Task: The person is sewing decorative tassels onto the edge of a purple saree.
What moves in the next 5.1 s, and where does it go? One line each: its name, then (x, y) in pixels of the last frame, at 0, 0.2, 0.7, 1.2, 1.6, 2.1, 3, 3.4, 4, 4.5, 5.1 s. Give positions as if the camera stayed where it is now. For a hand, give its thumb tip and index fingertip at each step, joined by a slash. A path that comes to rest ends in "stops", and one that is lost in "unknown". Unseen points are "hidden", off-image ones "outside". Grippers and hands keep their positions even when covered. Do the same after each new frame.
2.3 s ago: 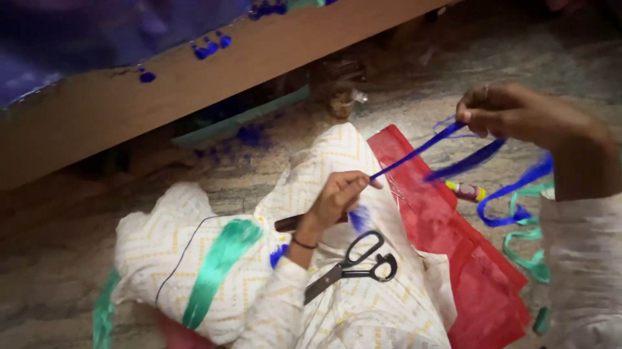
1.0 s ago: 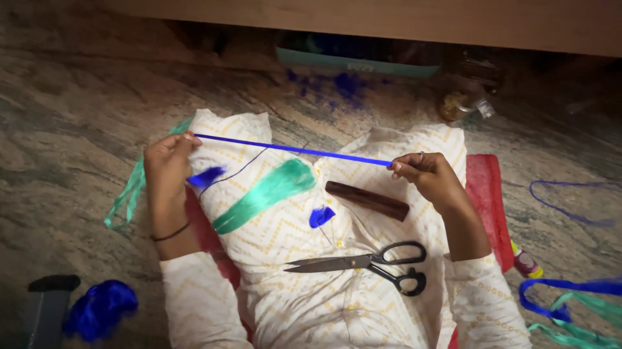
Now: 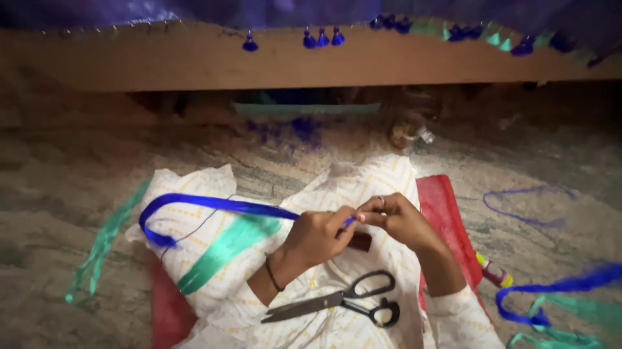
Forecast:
blue silk thread bundle: (228, 206) (223, 207) (223, 204) (210, 205) (202, 201) (199, 205) (194, 208) (195, 209) (195, 223) (192, 232) (201, 218)
sewing needle: hidden hidden hidden hidden (357, 192) (347, 195) (327, 203) (331, 205) (299, 217) (293, 240) (308, 206)
left hand: (354, 225)/(351, 215) (354, 223)/(359, 221) (345, 212)/(345, 206) (326, 189)/(322, 185) (319, 188)/(320, 185) (311, 191)/(314, 192) (297, 201)/(302, 201) (301, 203)/(305, 201) (282, 207)/(285, 208) (284, 215)/(290, 218) (297, 203)/(299, 189)
right hand: (360, 217)/(356, 219) (371, 222)/(365, 222) (425, 227)/(427, 223) (444, 201)/(445, 197) (352, 191)/(355, 192) (352, 191)/(356, 185) (321, 201)/(322, 203) (323, 204)/(326, 208) (304, 220)/(304, 214) (292, 223)/(290, 207) (311, 192)/(308, 198)

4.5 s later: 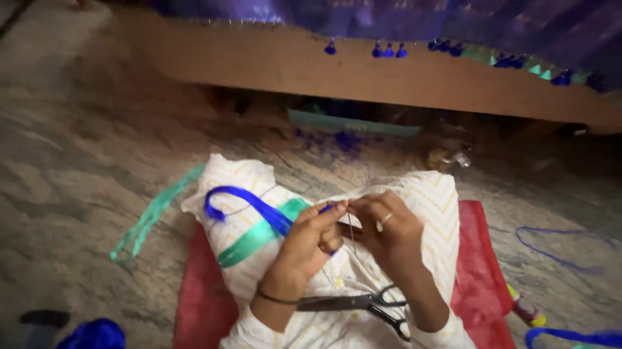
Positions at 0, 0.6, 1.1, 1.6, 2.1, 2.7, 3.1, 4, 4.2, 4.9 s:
blue silk thread bundle: (264, 208) (265, 203) (268, 201) (278, 199) (282, 204) (287, 197) (286, 195) (295, 192) (297, 187) (347, 154)
sewing needle: (351, 231) (358, 210) (352, 209) (365, 207) (378, 195) (369, 194) (371, 206) (371, 161) (365, 165) (366, 145)
left hand: (342, 209)/(346, 214) (352, 203)/(355, 192) (347, 180)/(350, 185) (364, 171)/(356, 167) (372, 172)/(369, 176) (369, 155)/(361, 158) (384, 182)/(363, 173) (365, 166)/(362, 160) (364, 166)/(358, 159) (338, 141)/(333, 133)
right hand: (351, 216)/(354, 201) (363, 198)/(358, 203) (359, 187)/(355, 180) (369, 178)/(364, 180) (383, 169)/(379, 170) (373, 172)/(370, 173) (375, 180)/(370, 178) (379, 171)/(372, 173) (373, 172)/(369, 172) (375, 153)/(376, 151)

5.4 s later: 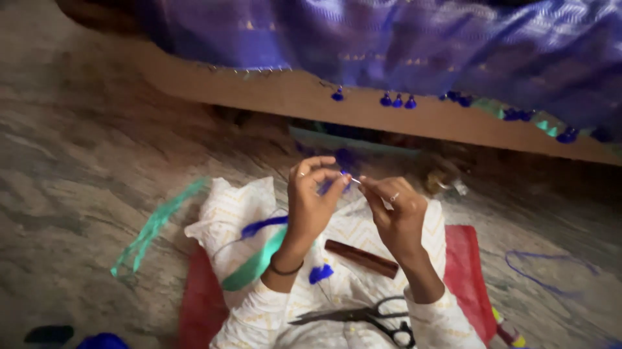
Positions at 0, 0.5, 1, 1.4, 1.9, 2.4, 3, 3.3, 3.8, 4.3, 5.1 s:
blue silk thread bundle: (345, 178) (357, 166) (412, 130) (431, 148) (378, 206) (500, 184) (420, 237) (418, 237) (413, 231) (411, 229) (406, 233)
sewing needle: (357, 181) (382, 139) (456, 104) (475, 116) (418, 146) (528, 158) (398, 226) (395, 227) (383, 221) (375, 219) hidden
brown comb: (362, 258) (362, 258) (362, 258) (362, 258) (362, 258) (476, 251) (453, 212) (449, 213) (465, 209) (453, 221) (432, 230)
left hand: (347, 177)/(340, 176) (332, 221)/(325, 217) (375, 179)/(379, 178) (383, 183)/(383, 163) (406, 163)/(414, 158) (511, 173)/(520, 172) (391, 237)/(398, 242) (388, 236)/(394, 240) (377, 232)/(382, 236) (371, 229)/(377, 232) (364, 232)/(369, 230)
right hand: (365, 189)/(365, 180) (390, 148)/(398, 145) (476, 112)/(478, 102) (493, 118)/(493, 123) (381, 230)/(392, 212) (460, 273)/(459, 266) (455, 235)/(455, 233) (453, 238)/(452, 235) (456, 229)/(457, 228) (451, 236)/(452, 232) (440, 251)/(440, 233)

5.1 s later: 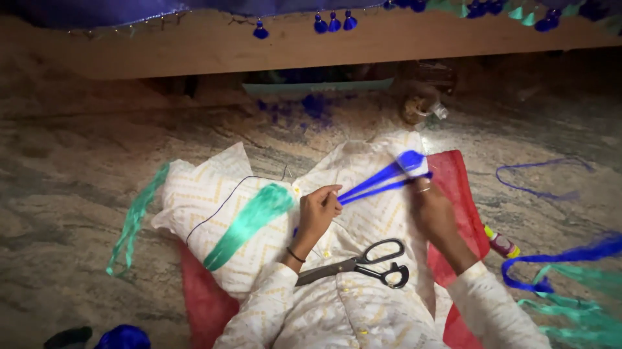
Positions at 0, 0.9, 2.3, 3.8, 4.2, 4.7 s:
sewing needle: hidden (335, 198) (345, 189) hidden (340, 193) (335, 198)
brown comb: (406, 172) (377, 197) (420, 165) (367, 202) (429, 171) (432, 177)
left hand: (335, 192)/(341, 188) (339, 195)/(339, 188) (345, 194)/(347, 183) (331, 192)/(332, 176) (341, 193)/(343, 183) (339, 194)/(341, 185)
right hand: (419, 191)/(416, 173) (409, 219)/(398, 207) (439, 177)/(440, 171) (391, 229)/(380, 209) (443, 190)/(443, 182) (440, 194)/(436, 185)

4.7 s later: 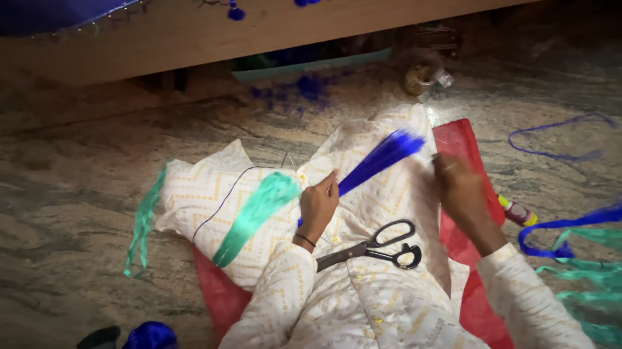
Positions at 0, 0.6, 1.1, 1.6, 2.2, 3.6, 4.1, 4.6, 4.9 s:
blue silk thread bundle: (380, 160) (379, 159) (452, 102) (400, 161) (392, 161) (383, 166) (385, 164) (385, 162) (381, 156)
sewing needle: (332, 184) (330, 186) (459, 61) (366, 166) (353, 165) (333, 183) (333, 184) (327, 182) (333, 140)
brown comb: (426, 155) (465, 129) (508, 139) (456, 152) (455, 137) (426, 152) (403, 164) (454, 147) (382, 213)
left hand: (336, 180)/(337, 171) (336, 180)/(334, 171) (451, 89)/(464, 84) (362, 180)/(368, 180) (350, 177)/(355, 171) (337, 175)/(336, 166) (338, 179)/(337, 172) (334, 174)/(333, 169) (335, 142)/(337, 145)
right hand: (440, 170)/(435, 161) (469, 146)/(468, 146) (502, 158)/(498, 157) (441, 176)/(440, 168) (453, 165)/(451, 157) (437, 152)/(436, 140) (420, 185)/(414, 170) (459, 165)/(457, 155) (418, 195)/(411, 189)

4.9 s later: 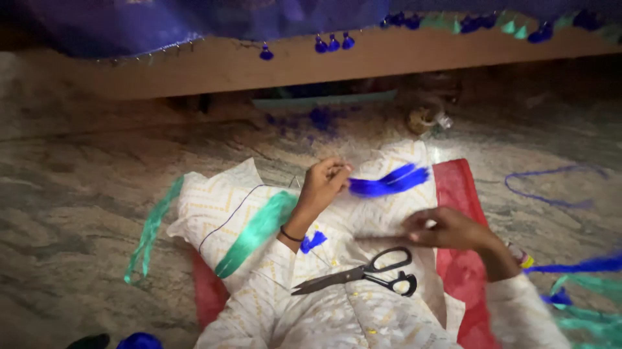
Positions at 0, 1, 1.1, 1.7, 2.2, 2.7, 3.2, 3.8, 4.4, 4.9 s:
blue silk thread bundle: (387, 183) (358, 168) (354, 166) (354, 140) (367, 134) (340, 163) (318, 134) (316, 133) (318, 138) (308, 143)
sewing needle: (345, 165) (369, 122) (365, 122) (355, 75) (391, 68) (365, 125) (315, 93) (310, 95) (310, 96) (304, 98)
brown comb: (384, 239) (364, 259) stops
purple saree: (282, 19) (282, 19) (282, 19) (282, 19) (282, 19) (282, 19) (264, 13) (255, 22) (250, 27) (237, 17)
left hand: (347, 167)/(348, 170) (361, 146)/(362, 144) (358, 143)/(358, 142) (369, 163)/(372, 128) (320, 140)/(323, 136) (299, 79)/(303, 72) (308, 99)/(308, 101) (306, 108)/(306, 105) stops
right hand: (419, 224)/(413, 219) (377, 97)/(372, 99) (373, 95)/(368, 98) (354, 54)/(351, 57) (392, 38)/(391, 37) (371, 112)/(364, 114) (325, 96)/(319, 90) (322, 95)/(316, 92) (321, 96)/(316, 92) (310, 101)/(308, 94)

